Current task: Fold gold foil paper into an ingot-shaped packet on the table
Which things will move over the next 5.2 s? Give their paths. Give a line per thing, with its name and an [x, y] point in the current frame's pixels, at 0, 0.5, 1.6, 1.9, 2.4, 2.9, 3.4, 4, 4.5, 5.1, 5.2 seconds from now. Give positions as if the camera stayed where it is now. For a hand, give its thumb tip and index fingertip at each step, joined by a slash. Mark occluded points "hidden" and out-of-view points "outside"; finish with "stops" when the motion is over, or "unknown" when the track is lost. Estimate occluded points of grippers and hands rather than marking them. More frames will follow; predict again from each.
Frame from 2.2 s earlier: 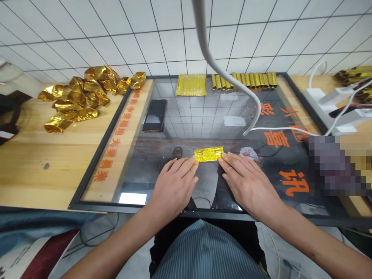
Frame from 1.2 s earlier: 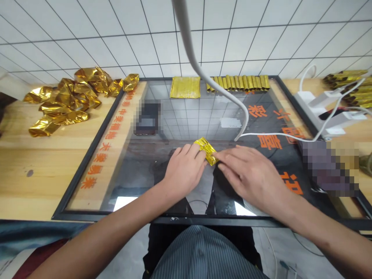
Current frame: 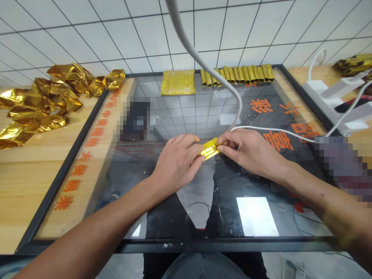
left hand: [202, 155]/[203, 153] [201, 155]/[203, 153] [203, 159]/[199, 162] [202, 161]/[202, 159] [200, 168]/[201, 165] [197, 163]/[198, 165] [198, 162]/[198, 164] [196, 158]/[196, 163] [193, 155]/[193, 162] [192, 153]/[191, 160] [192, 153]/[190, 160]
right hand: [221, 146]/[220, 148] [222, 151]/[216, 153] [219, 156]/[213, 152] [220, 156]/[211, 153] [224, 156]/[212, 155] [222, 155]/[216, 155] [218, 151]/[216, 153] [218, 150]/[213, 151] [218, 149]/[217, 152] [216, 146]/[218, 151] [216, 146]/[218, 152]

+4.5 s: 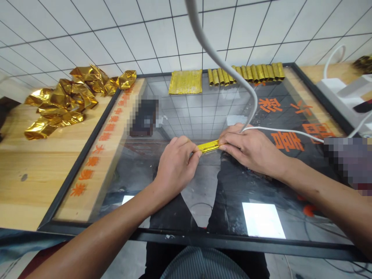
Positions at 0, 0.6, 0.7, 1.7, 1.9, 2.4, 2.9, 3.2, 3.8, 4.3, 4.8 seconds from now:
left hand: [198, 151]/[197, 158] [196, 150]/[195, 157] [196, 150]/[194, 157] [195, 152]/[191, 159] [194, 152]/[190, 158] [192, 154]/[192, 151] [193, 151]/[201, 153] [192, 152]/[202, 152] [203, 159]/[209, 154] [216, 170]/[212, 150] [216, 169]/[212, 150]

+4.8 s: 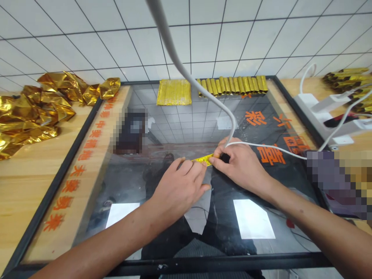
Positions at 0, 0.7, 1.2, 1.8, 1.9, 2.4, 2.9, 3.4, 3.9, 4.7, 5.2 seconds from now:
left hand: [208, 185]/[203, 165] [203, 182]/[202, 164] [205, 183]/[203, 165] [206, 184]/[204, 165] [206, 184]/[204, 165] [195, 174]/[197, 169] [192, 167]/[194, 170] [191, 164]/[189, 168] [187, 160]/[184, 168] [186, 161]/[182, 168] [187, 162]/[185, 163]
right hand: [213, 158]/[216, 160] [213, 157]/[215, 158] [219, 155]/[215, 157] [221, 168]/[212, 161] [221, 168]/[212, 161] [218, 165]/[213, 166] [215, 164]/[214, 164] [212, 157]/[212, 159] [210, 155]/[212, 159] [210, 154]/[212, 158] [209, 155]/[210, 156]

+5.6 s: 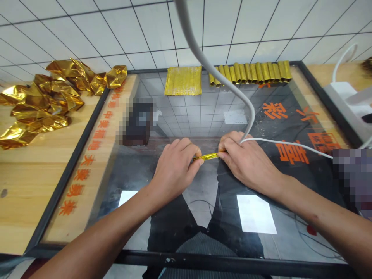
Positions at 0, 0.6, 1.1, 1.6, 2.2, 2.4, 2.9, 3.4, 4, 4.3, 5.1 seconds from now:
folded gold foil paper strip: [209, 157] [210, 158] [212, 161] [212, 166] [214, 162] [216, 163] [214, 164] [217, 168] [215, 165] stops
left hand: [198, 159]/[198, 160] [202, 160]/[204, 159] [207, 161]/[205, 167] [210, 165]/[207, 170] [205, 165]/[203, 174] [206, 166]/[205, 175] [207, 166]/[208, 173] [210, 170]/[211, 178] [207, 167]/[209, 171] stops
right hand: [222, 151]/[222, 155] [220, 158]/[217, 158] [221, 161]/[217, 161] [220, 168]/[216, 169] [219, 165]/[220, 166] [220, 164]/[222, 168] [216, 169]/[218, 170] [219, 171]/[227, 177] [221, 168]/[224, 175] [220, 169]/[221, 174] [221, 167]/[219, 169]

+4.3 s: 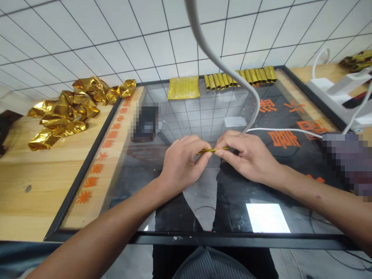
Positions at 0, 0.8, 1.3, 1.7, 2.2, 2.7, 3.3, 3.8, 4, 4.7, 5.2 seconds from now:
folded gold foil paper strip: [212, 150] [211, 148] [212, 150] [213, 150] [213, 152] [213, 153] [213, 153] [215, 157] stops
left hand: [206, 152]/[208, 156] [205, 152]/[206, 156] [208, 154]/[209, 155] [207, 152]/[206, 157] [209, 155]/[213, 149] [208, 155]/[208, 160] [212, 158]/[209, 161] [217, 162]/[211, 168] [218, 159]/[212, 165] [214, 161]/[210, 171] [214, 161]/[209, 168]
right hand: [218, 152]/[219, 156] [219, 151]/[217, 153] [220, 151]/[222, 157] [220, 150]/[222, 157] [221, 153]/[223, 159] [218, 156]/[217, 159] [220, 155]/[222, 162] [220, 158]/[221, 164] [221, 157]/[221, 162] [217, 160]/[217, 163] [218, 157]/[220, 164]

